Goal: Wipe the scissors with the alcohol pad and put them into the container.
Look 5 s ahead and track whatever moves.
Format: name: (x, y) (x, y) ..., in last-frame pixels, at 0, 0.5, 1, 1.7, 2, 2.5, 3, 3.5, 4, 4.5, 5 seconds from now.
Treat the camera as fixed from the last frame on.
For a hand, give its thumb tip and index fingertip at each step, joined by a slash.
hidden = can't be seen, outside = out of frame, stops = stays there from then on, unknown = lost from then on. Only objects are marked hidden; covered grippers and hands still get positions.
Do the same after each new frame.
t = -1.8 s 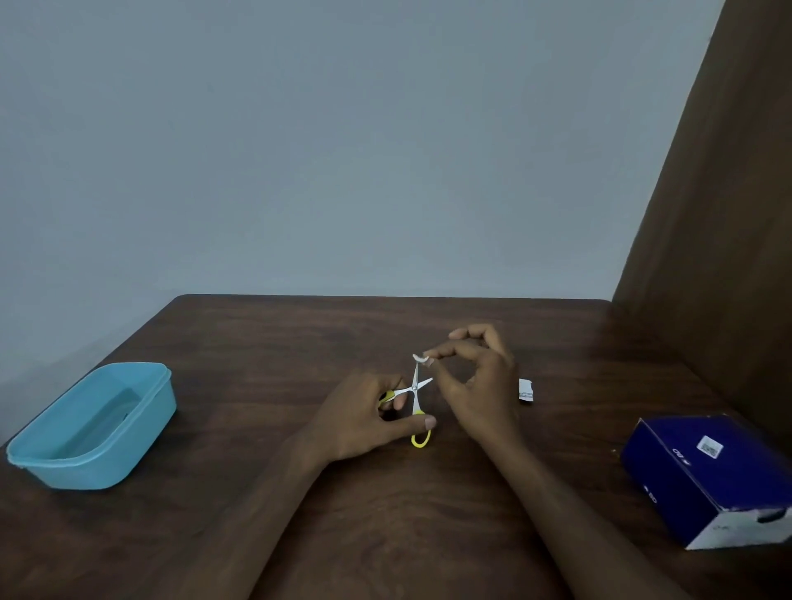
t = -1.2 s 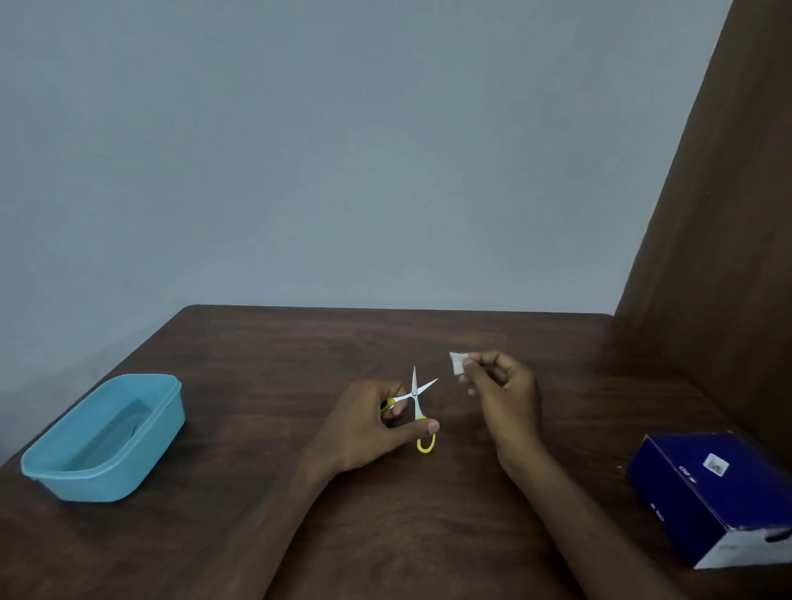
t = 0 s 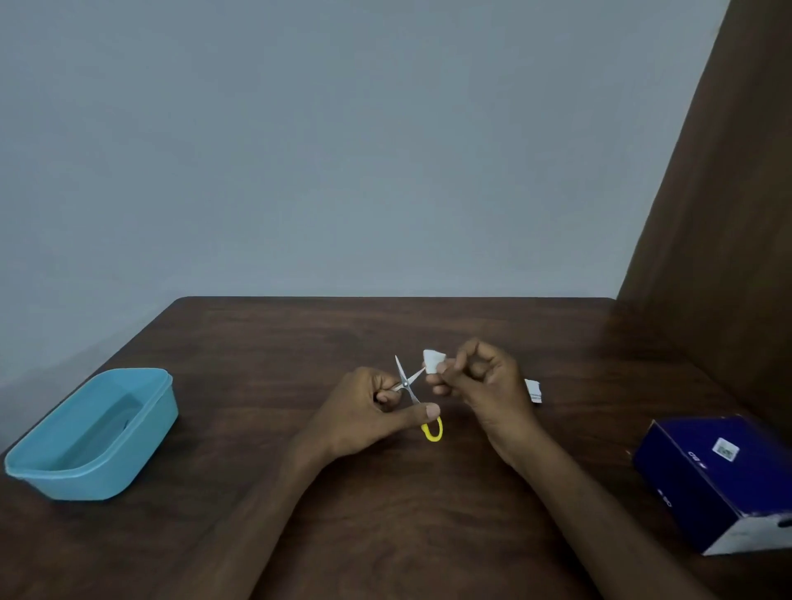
small yellow-handled scissors: (407, 385) (407, 388) (412, 390) (411, 390) (413, 393) (400, 376) (403, 378) (389, 360) (417, 373) stops
white alcohol pad: (434, 361) (401, 369) (403, 375) (406, 375) (408, 346) (420, 352) (436, 336) (423, 360) (431, 362) (438, 355) (430, 355)
left hand: (436, 412)/(370, 404) (434, 414)/(371, 412) (435, 415)/(409, 421) (439, 416)/(372, 408) (439, 420)/(373, 410) (436, 394)/(367, 399) (437, 399)/(368, 399) (384, 370)/(373, 379) (404, 386)/(420, 360) (407, 375)/(427, 364) (405, 372)/(424, 386)
right hand: (441, 371)/(454, 370) (447, 366)/(410, 365) (448, 354)/(417, 374) (458, 337)/(415, 368) (457, 335)/(417, 348) (449, 342)/(428, 352) (459, 337)/(442, 337) (439, 349)/(426, 359) (431, 372)/(436, 356) (429, 373)/(439, 350) (427, 363)/(434, 351)

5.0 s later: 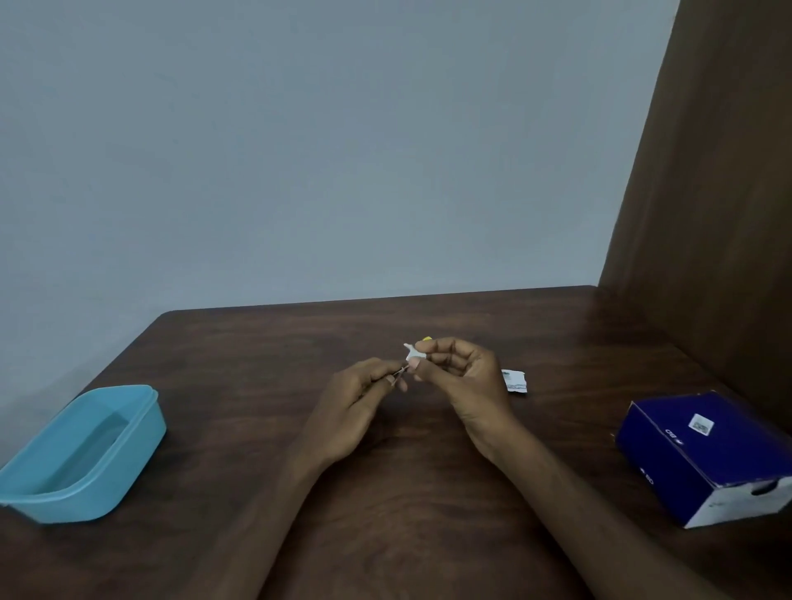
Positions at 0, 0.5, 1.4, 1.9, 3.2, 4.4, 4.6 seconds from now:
small yellow-handled scissors: (403, 370) (397, 371) (393, 377) (386, 368) (394, 382) (416, 390) (417, 392)
white alcohol pad: (415, 354) (432, 348) (425, 355) (427, 377) (404, 372) (446, 346) (437, 357)
left hand: (391, 372)/(410, 385) (396, 374)/(397, 385) (391, 371)/(393, 390) (382, 364)/(387, 374) (393, 375)/(392, 377) (404, 418)/(423, 394) (405, 409)/(413, 356)
right hand: (412, 362)/(418, 349) (437, 348)/(439, 341) (429, 353)/(432, 360) (430, 375)/(436, 381) (412, 380)/(411, 380) (450, 340)/(453, 346) (440, 351)/(446, 360)

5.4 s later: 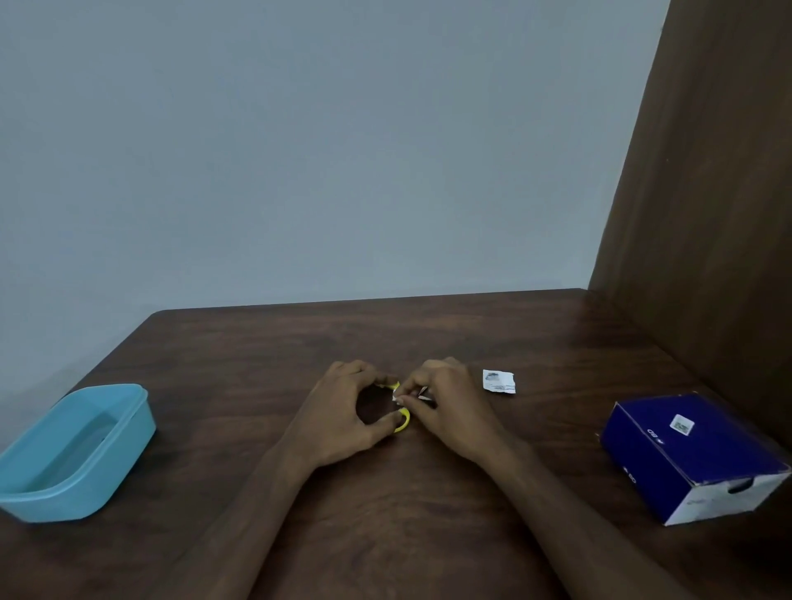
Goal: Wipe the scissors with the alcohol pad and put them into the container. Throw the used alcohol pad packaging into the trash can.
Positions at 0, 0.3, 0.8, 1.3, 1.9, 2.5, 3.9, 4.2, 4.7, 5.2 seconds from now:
small yellow-handled scissors: (406, 401) (409, 396) (402, 395) (383, 385) (227, 405) (60, 428) hidden hidden hidden (68, 476)
white alcohol pad: (397, 398) (416, 388) (427, 371) (420, 365) (364, 415) (364, 422) (399, 391) (445, 363) (524, 338) (496, 344)
white printed alcohol pad wrapper: (499, 381) (499, 381) (499, 381) (499, 381) (499, 381) (499, 381) (499, 381) (499, 381) (497, 381) (463, 367)
left hand: (403, 415)/(396, 384) (401, 415)/(396, 385) (389, 405)/(385, 397) (379, 404)/(375, 379) (229, 411)/(214, 409) (58, 422)/(48, 422) (306, 419)/(298, 372) (406, 415)/(395, 384) (493, 373)/(480, 357) (453, 367)/(450, 365)
right hand: (399, 397)/(397, 397) (417, 386)/(416, 388) (430, 369)/(428, 371) (430, 360)/(429, 366) (370, 410)/(371, 414) (373, 422)/(368, 416) (400, 388)/(406, 394) (444, 360)/(445, 363) (526, 334)/(525, 336) (492, 337)/(496, 343)

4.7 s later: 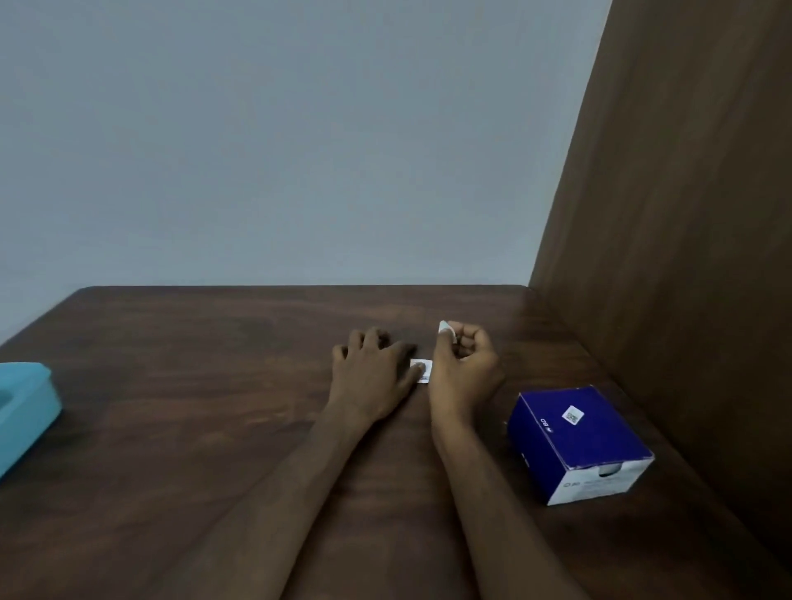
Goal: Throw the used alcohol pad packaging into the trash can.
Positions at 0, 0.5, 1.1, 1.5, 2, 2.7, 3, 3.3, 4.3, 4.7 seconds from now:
white alcohol pad: (447, 329) (421, 334) (342, 348) (328, 353) (335, 352) (337, 347) (344, 345) (340, 351) (336, 357) (345, 356)
white printed alcohol pad wrapper: (421, 370) (384, 355) (289, 355) (298, 362) (308, 360) (312, 365) (315, 371) (314, 371) (313, 375) (320, 370)
left hand: (419, 362)/(410, 346) (378, 355)/(375, 353) (302, 360)/(296, 354) (302, 354)/(304, 369) (312, 369)/(308, 335) (317, 383)/(320, 345) (319, 387)/(330, 351) (319, 385)/(329, 350) (304, 360)/(315, 352) (328, 394)/(330, 353)
right hand: (449, 326)/(448, 328) (417, 327)/(420, 333) (352, 358)/(343, 360) (327, 357)/(324, 364) (326, 367)/(328, 368) (330, 358)/(330, 360) (336, 367)/(336, 357) (334, 363)/(336, 362) (337, 375)/(334, 376) (345, 374)/(342, 378)

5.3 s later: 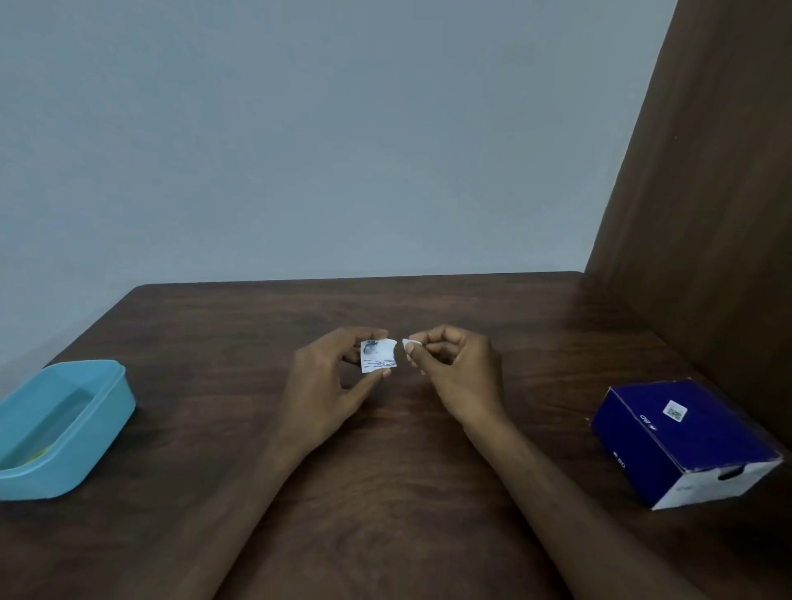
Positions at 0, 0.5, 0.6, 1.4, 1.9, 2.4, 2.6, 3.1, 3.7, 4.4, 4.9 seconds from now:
left hand: (385, 371)/(383, 333) (384, 370)/(379, 337) (385, 374)/(380, 338) (385, 368)/(378, 332) (381, 361)/(376, 332) (375, 354)/(372, 331) (369, 348)/(374, 332) (364, 346)/(367, 332) (371, 351)/(373, 335) stops
right hand: (408, 344)/(413, 344) (398, 346)/(402, 343) (401, 346)/(404, 339) (392, 350)/(397, 331) (395, 351)/(397, 350) (385, 353)/(393, 350) (392, 352)/(397, 352) (378, 360)/(393, 341) (380, 362)/(395, 335) (387, 348)/(401, 326) (389, 351)/(406, 329)

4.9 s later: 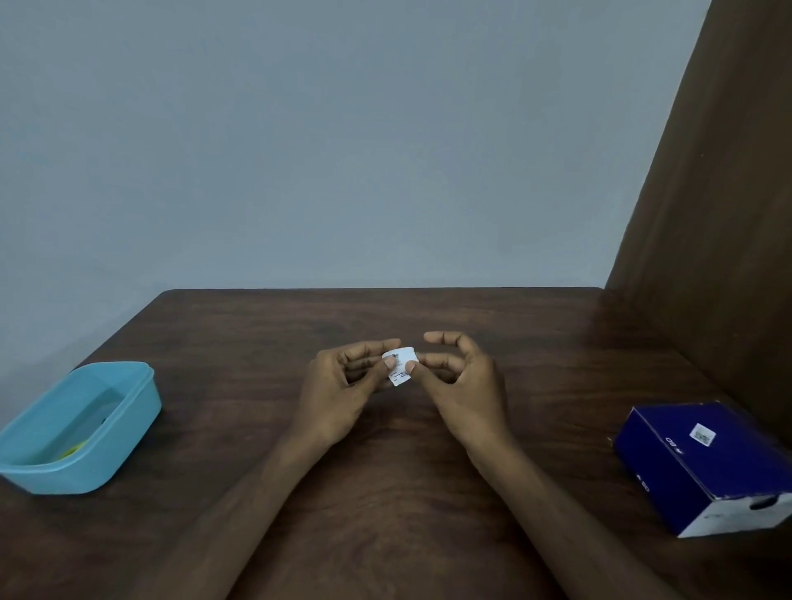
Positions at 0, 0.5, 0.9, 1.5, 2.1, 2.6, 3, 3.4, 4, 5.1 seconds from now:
white printed alcohol pad wrapper: (400, 365) (395, 368) (399, 370) (405, 360) (410, 372) (410, 370) (411, 368) (406, 370) (404, 367) (496, 515)
left hand: (392, 361)/(396, 343) (394, 362)/(394, 344) (395, 367)/(395, 355) (393, 363)/(396, 356) (378, 367)/(395, 375) (400, 362)/(384, 374) (404, 371)/(403, 368) (404, 369)/(396, 359) (400, 362)/(396, 369) (447, 529)/(411, 460)
right hand: (408, 363)/(425, 341) (406, 366)/(425, 345) (404, 367)/(409, 370) (416, 366)/(411, 350) (430, 357)/(425, 366) (411, 361)/(409, 356) (412, 362)/(420, 351) (410, 357)/(403, 373) (409, 359)/(403, 365) (499, 521)/(486, 509)

